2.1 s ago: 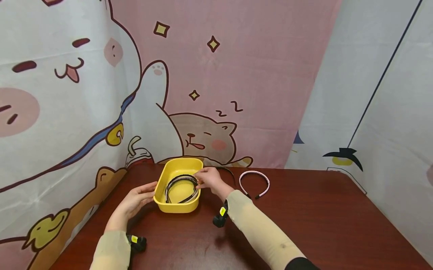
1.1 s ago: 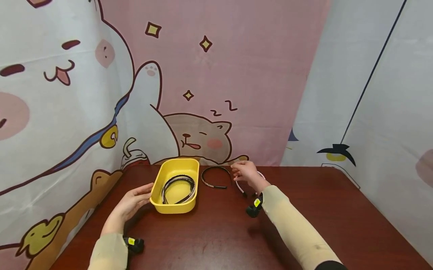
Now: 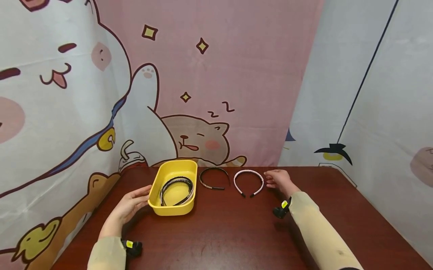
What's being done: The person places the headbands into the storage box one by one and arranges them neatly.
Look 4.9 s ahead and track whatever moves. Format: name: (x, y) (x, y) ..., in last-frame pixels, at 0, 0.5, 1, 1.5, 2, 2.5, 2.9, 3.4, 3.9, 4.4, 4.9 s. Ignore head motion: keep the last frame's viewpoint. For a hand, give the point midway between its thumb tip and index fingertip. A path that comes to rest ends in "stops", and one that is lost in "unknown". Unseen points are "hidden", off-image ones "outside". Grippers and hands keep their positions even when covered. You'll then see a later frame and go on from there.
right hand: (270, 174) (269, 178) (267, 179) (265, 180) (265, 181) (265, 181) (264, 179) (265, 180) (266, 178) (268, 174) (269, 168)

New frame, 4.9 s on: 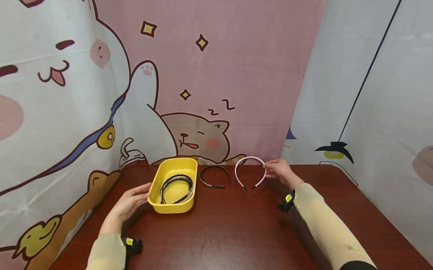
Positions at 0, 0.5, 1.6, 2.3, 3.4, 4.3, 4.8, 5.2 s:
pale pink headband: (250, 173) (248, 173) (234, 168) (224, 168) (213, 166) (199, 169) (191, 169) (184, 172)
right hand: (269, 166) (267, 166) (254, 162) (243, 161) (232, 159) (218, 161) (211, 161) (204, 164)

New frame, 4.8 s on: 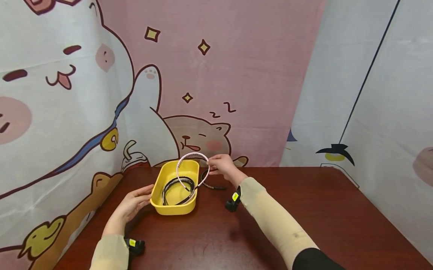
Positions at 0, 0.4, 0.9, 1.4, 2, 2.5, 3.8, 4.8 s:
pale pink headband: (193, 170) (186, 173) (180, 177) (178, 180) (177, 184) (178, 185) stops
right hand: (212, 163) (205, 165) (199, 169) (196, 172) (195, 175) (196, 177) (218, 165) (235, 170)

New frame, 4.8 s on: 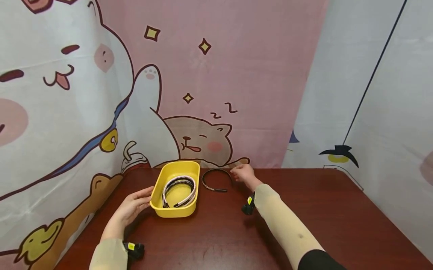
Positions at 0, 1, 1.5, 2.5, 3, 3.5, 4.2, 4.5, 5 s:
thin dark brown headband: (217, 180) (217, 179) (216, 181) (216, 183) (219, 185) (223, 187) (224, 188) stops
right hand: (236, 172) (233, 174) (233, 176) (232, 178) (234, 179) (238, 180) stops

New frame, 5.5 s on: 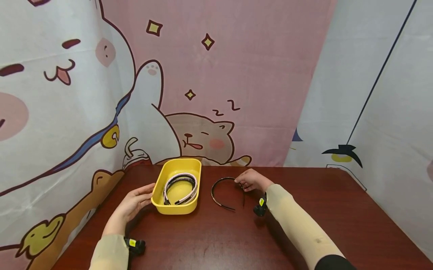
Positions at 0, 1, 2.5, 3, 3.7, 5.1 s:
thin dark brown headband: (227, 192) (229, 187) (231, 180) (228, 178) (228, 177) (219, 176)
right hand: (240, 182) (243, 175) (246, 169) (245, 168) (244, 168) (236, 167)

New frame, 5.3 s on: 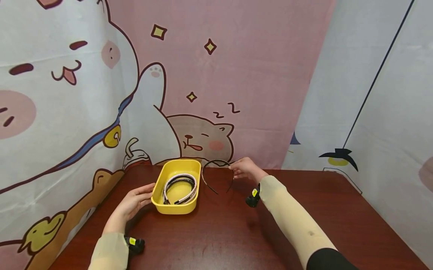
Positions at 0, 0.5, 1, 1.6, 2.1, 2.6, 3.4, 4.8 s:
thin dark brown headband: (218, 175) (214, 174) (209, 171) (200, 172) (197, 173) (191, 174) (181, 177) (182, 182)
right hand: (234, 168) (230, 167) (226, 164) (217, 165) (213, 166) (208, 167) (200, 171) (199, 176)

